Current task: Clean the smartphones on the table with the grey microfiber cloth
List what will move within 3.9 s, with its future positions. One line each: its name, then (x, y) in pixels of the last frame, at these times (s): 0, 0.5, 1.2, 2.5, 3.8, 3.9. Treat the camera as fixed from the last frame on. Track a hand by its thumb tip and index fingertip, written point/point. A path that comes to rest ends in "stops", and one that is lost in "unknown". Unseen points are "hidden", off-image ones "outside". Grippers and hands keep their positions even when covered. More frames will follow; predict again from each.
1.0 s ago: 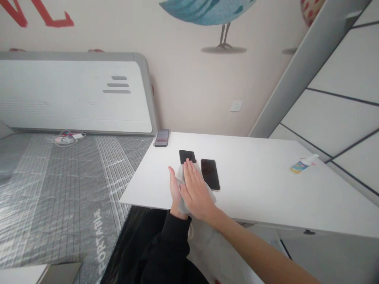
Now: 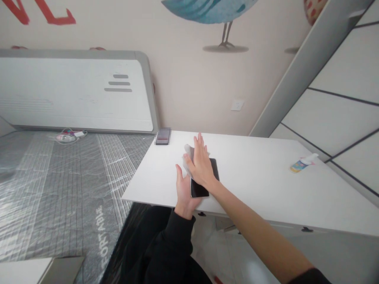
white-backed smartphone: (198, 175) (200, 176) (201, 178) (198, 178) (195, 167) (199, 177)
grey microfiber cloth: (192, 159) (191, 159) (193, 158) (190, 161) (193, 173) (191, 160)
right hand: (187, 155)/(193, 137) (187, 160)/(190, 143) (188, 157)/(191, 141) (189, 151)/(190, 135) (192, 175)/(201, 155) (188, 163)/(193, 143)

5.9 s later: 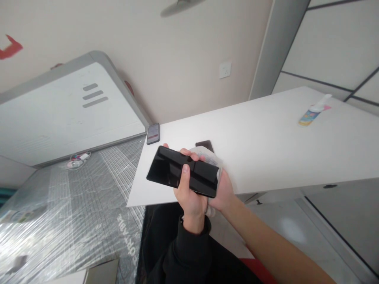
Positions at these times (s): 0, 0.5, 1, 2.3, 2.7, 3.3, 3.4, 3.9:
white-backed smartphone: (182, 171) (181, 176) (174, 177) (180, 177) (185, 167) (189, 154) (190, 158) (188, 163)
grey microfiber cloth: hidden hidden (201, 180) (158, 167) (171, 148) (182, 136) (183, 140) (193, 145)
left hand: (186, 162)/(165, 146) (194, 164)/(174, 147) (186, 164)/(169, 151) (161, 162)/(166, 148) (179, 151)/(172, 138) (184, 139)/(190, 142) (182, 142)/(189, 141) (176, 151)/(183, 143)

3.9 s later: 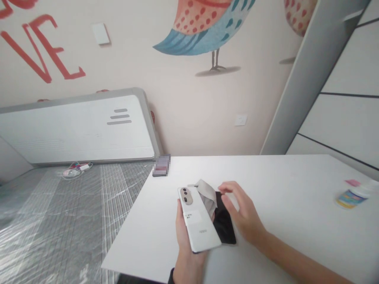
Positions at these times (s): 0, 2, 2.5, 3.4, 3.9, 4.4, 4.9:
white-backed smartphone: (198, 219) (225, 208) (199, 229) (201, 230) (209, 205) (210, 207) (212, 215)
grey microfiber cloth: (207, 196) (178, 226) (182, 227) (187, 228) (188, 228) stops
left hand: (186, 196)/(196, 191) (165, 214)/(170, 210) (169, 207)/(184, 200) (170, 210)/(189, 199) unknown
right hand: (220, 198)/(215, 190) (237, 221)/(226, 194) (213, 240)/(190, 230) (209, 252)/(189, 236) (222, 195)/(210, 190) (221, 193)/(210, 192) (222, 199)/(208, 198)

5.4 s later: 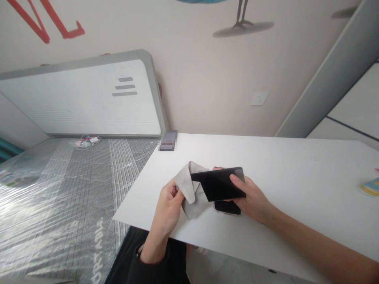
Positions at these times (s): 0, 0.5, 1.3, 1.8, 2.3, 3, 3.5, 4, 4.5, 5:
grey microfiber cloth: (192, 190) (194, 194) stops
left hand: (195, 182)/(196, 181) (195, 181)/(193, 190) (201, 186)/(197, 190) (200, 190)/(195, 192) (207, 194)/(201, 189) (204, 187)/(201, 190) (208, 192)/(202, 187) (205, 192)/(201, 186) (206, 191)/(204, 187) (204, 189)/(195, 192)
right hand: (227, 174)/(212, 174) (227, 175)/(212, 173) (227, 174)/(212, 174) (227, 179)/(213, 177) (232, 173)/(220, 175) (235, 171)/(222, 174) (234, 174)/(221, 175) (234, 175)/(220, 176) (236, 175)/(220, 176) (233, 179)/(217, 179)

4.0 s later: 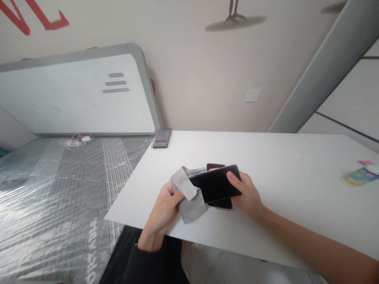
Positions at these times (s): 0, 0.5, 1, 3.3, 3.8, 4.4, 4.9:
white-backed smartphone: (214, 185) (215, 184) (213, 186) (197, 179) (195, 180) (202, 180) (203, 181)
grey microfiber cloth: (188, 194) (189, 193) (188, 193) (183, 188) (182, 189) (198, 192) (198, 191)
left hand: (196, 188)/(194, 183) (197, 188)/(196, 183) (196, 186)/(188, 189) (194, 181)/(193, 194) (189, 182)/(187, 191) (203, 178)/(208, 191) (199, 178)/(201, 180)
right hand: (224, 171)/(212, 172) (226, 171)/(212, 172) (223, 175)/(209, 175) (205, 198)/(216, 204) (205, 192)/(220, 199) (211, 195)/(206, 165) (208, 197)/(205, 165)

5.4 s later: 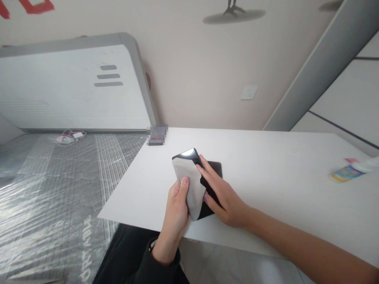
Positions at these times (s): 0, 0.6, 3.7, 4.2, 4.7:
white-backed smartphone: (197, 180) (201, 180) hidden (222, 195) (220, 194)
grey microfiber cloth: (191, 185) (199, 191) (209, 182) (206, 179) (204, 180)
left hand: (190, 174)/(194, 175) (204, 179)/(207, 181) (212, 184)/(198, 154) (207, 183)/(204, 154) (207, 186)/(209, 157)

